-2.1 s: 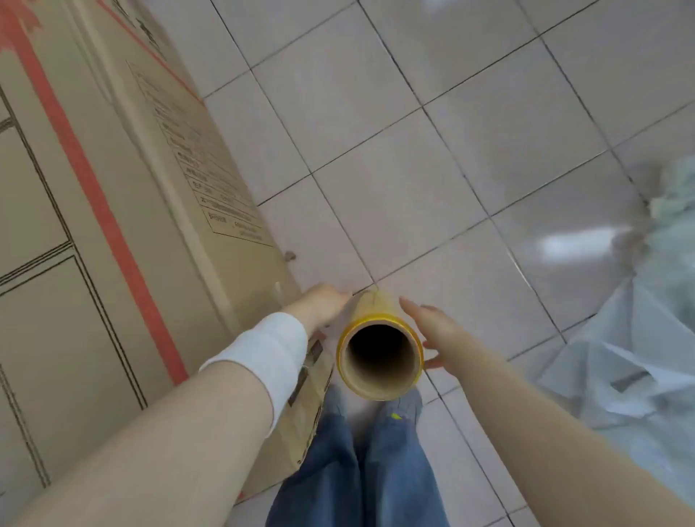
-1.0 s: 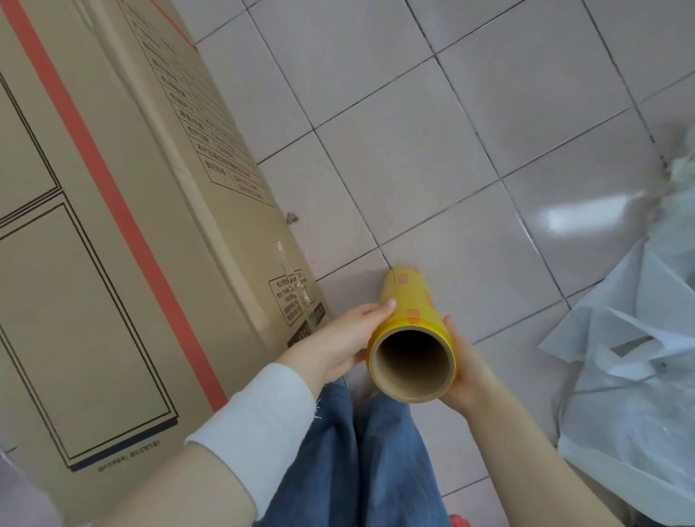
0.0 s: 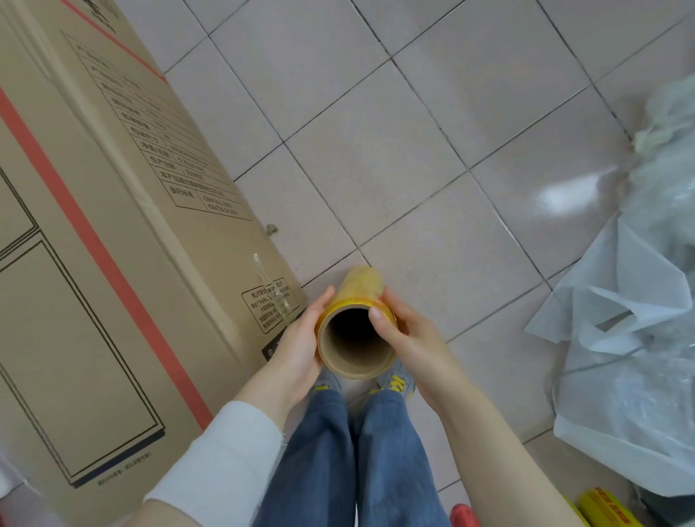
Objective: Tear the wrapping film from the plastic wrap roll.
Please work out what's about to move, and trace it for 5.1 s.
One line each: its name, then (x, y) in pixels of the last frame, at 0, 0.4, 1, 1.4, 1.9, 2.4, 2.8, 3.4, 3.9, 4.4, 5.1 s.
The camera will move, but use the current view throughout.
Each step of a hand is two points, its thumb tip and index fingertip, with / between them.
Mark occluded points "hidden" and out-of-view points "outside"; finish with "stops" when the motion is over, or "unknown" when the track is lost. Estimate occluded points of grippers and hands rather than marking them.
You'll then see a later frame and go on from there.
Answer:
yellow plastic wrap roll: (358, 311) (349, 324) (353, 328) (366, 292) (381, 282) (389, 298) (398, 298) (379, 319) (381, 324) (398, 314) (406, 311)
left hand: (331, 300)/(351, 297) (326, 308)/(329, 335) (336, 332)/(349, 313) (340, 346)/(330, 339) (339, 358)/(324, 362) (328, 345)/(324, 350) (347, 353)/(339, 352) (362, 337)/(358, 343) (352, 335)/(363, 317) (381, 316)/(376, 316) (382, 310)/(390, 304)
right hand: (369, 306)/(375, 285) (381, 311)/(371, 313) (357, 317)/(347, 336) (365, 306)/(375, 293) (375, 311)/(399, 281) (391, 306)/(406, 292) (398, 310)/(417, 294) (396, 313)/(375, 324) (396, 309)/(371, 327) (409, 291)/(389, 320) (416, 286)/(396, 315)

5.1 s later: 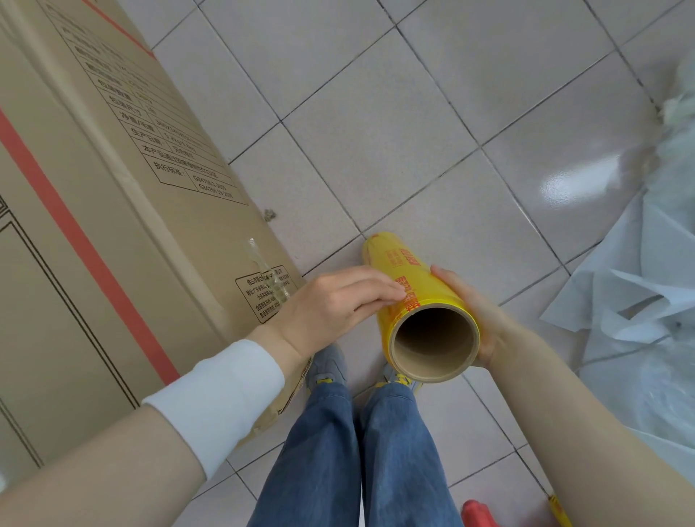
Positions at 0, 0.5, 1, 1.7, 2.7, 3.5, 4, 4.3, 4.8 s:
yellow plastic wrap roll: (417, 296) (422, 296) (421, 294) (418, 296) (397, 297) (393, 290) (389, 292) (383, 290) (378, 299)
left hand: (392, 293)/(400, 286) (406, 296)/(409, 290) (399, 283)/(398, 288) (399, 279)/(402, 277) (374, 331)/(372, 334) (368, 285)/(360, 303) (358, 272)/(358, 286) (345, 281)/(348, 291) (337, 269)/(344, 278)
right hand: (428, 268)/(406, 301) (435, 273)/(412, 305) (432, 269)/(412, 301) (427, 270)/(407, 303) (391, 313)/(425, 279) (389, 316)/(429, 277) (387, 323)/(427, 279) (380, 334)/(422, 279) (381, 349)/(419, 289)

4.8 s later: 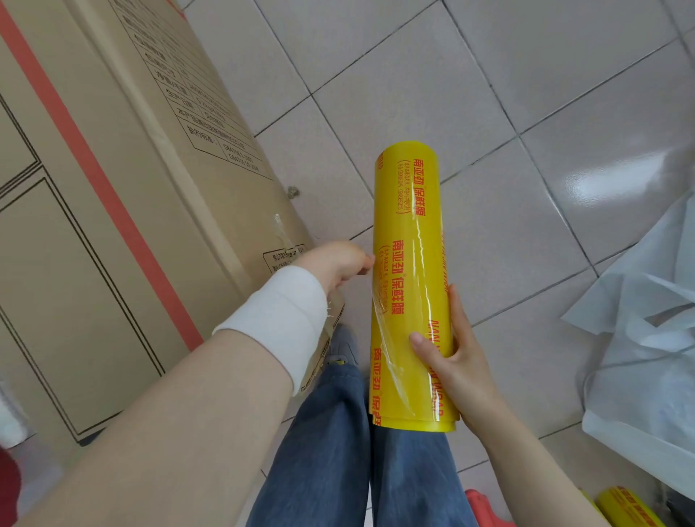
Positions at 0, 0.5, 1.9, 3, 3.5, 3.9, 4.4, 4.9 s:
yellow plastic wrap roll: (410, 285) (407, 293) (419, 291) (407, 318) (418, 284) (432, 294) (412, 280) (403, 277)
left hand: (366, 251)/(372, 261) (375, 247)/(373, 258) (390, 254)/(388, 256) (413, 284)/(409, 283) (397, 232)/(406, 246) (418, 252)/(430, 294) (428, 267)/(380, 260) (439, 274)/(371, 240)
right hand: (413, 335)/(453, 278) (411, 349)/(450, 285) (418, 333)/(462, 286) (413, 297)/(421, 301) (417, 257)/(416, 256) (447, 265)/(444, 282) (456, 258)/(465, 270) (402, 218)/(424, 220)

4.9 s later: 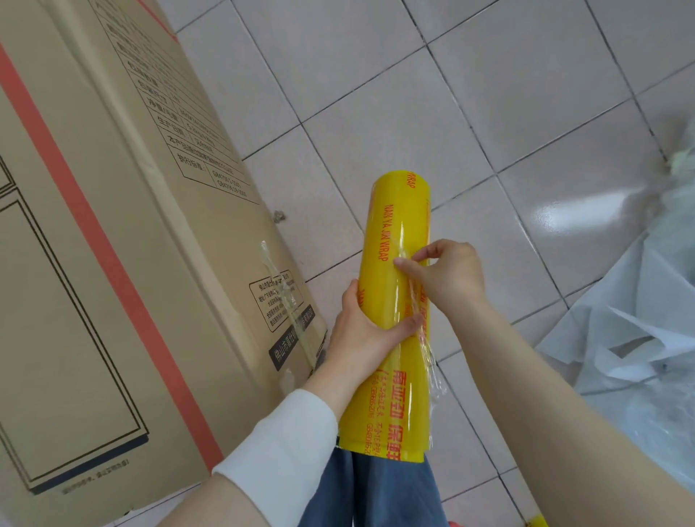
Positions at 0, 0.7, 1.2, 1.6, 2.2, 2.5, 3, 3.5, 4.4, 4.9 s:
yellow plastic wrap roll: (391, 313) (389, 320) (392, 327) (394, 341) (391, 337) (394, 342) (391, 343) (398, 346) (387, 353) (386, 350)
left hand: (427, 313)/(359, 273) (425, 331)/(354, 274) (424, 345)/(357, 277) (425, 358)/(361, 291) (419, 355)/(360, 283) (422, 360)/(363, 290) (420, 360)/(361, 286) (424, 368)/(371, 288) (418, 367)/(361, 299) (413, 358)/(363, 305)
right hand: (391, 254)/(411, 257) (420, 285)/(420, 275) (425, 257)/(436, 261) (420, 253)/(417, 241) (427, 290)/(430, 279) (434, 241)/(439, 241) (405, 245)/(423, 235) (421, 247)/(438, 257) (420, 260)/(437, 259) (401, 264)/(410, 272)

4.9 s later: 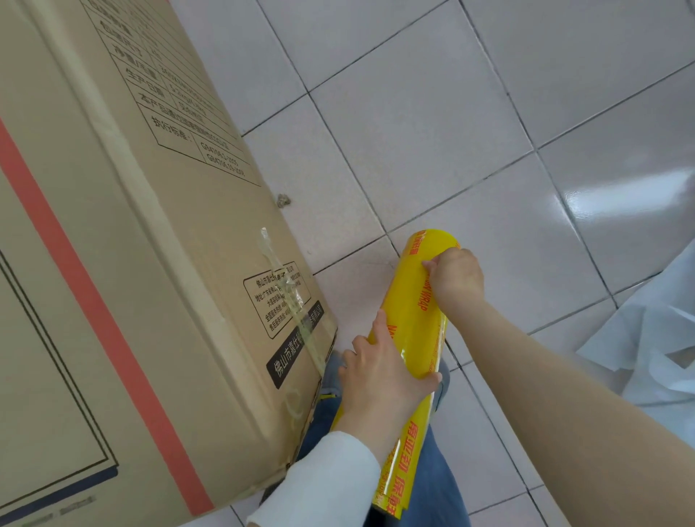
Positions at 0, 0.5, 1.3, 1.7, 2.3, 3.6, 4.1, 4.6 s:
left hand: (443, 370)/(380, 303) (440, 373)/(381, 307) (442, 372)/(381, 302) (441, 369)/(381, 301) (440, 367)/(380, 299) (430, 374)/(380, 301) stops
right hand: (425, 255)/(435, 264) (442, 266)/(443, 263) (447, 269)/(448, 271) (451, 265)/(453, 265) (426, 255)/(434, 263) (446, 252)/(450, 245) (431, 247)/(448, 255) (469, 261)/(469, 254)

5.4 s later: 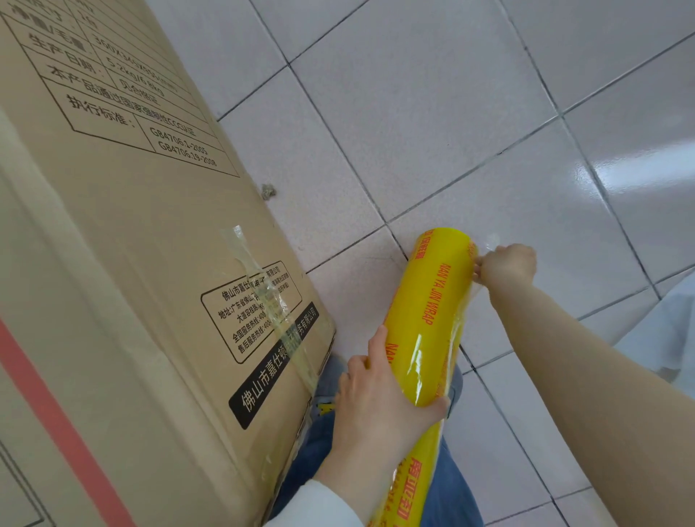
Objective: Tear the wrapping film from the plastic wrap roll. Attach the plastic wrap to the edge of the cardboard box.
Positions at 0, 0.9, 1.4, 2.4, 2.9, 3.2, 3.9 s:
yellow plastic wrap roll: (418, 364) (421, 396) (422, 390) (342, 511) (332, 512) (338, 513) (340, 455)
left hand: (453, 394)/(382, 316) (435, 340)/(447, 290) (435, 343)/(441, 362) (252, 449)/(254, 457) (237, 491)/(246, 475) (283, 486)/(274, 466) (331, 477)/(269, 478)
right hand: (479, 258)/(480, 261) (465, 367)/(402, 385) (478, 372)/(411, 394) outside/(366, 473) outside/(357, 477) outside/(361, 475) (372, 396)/(391, 396)

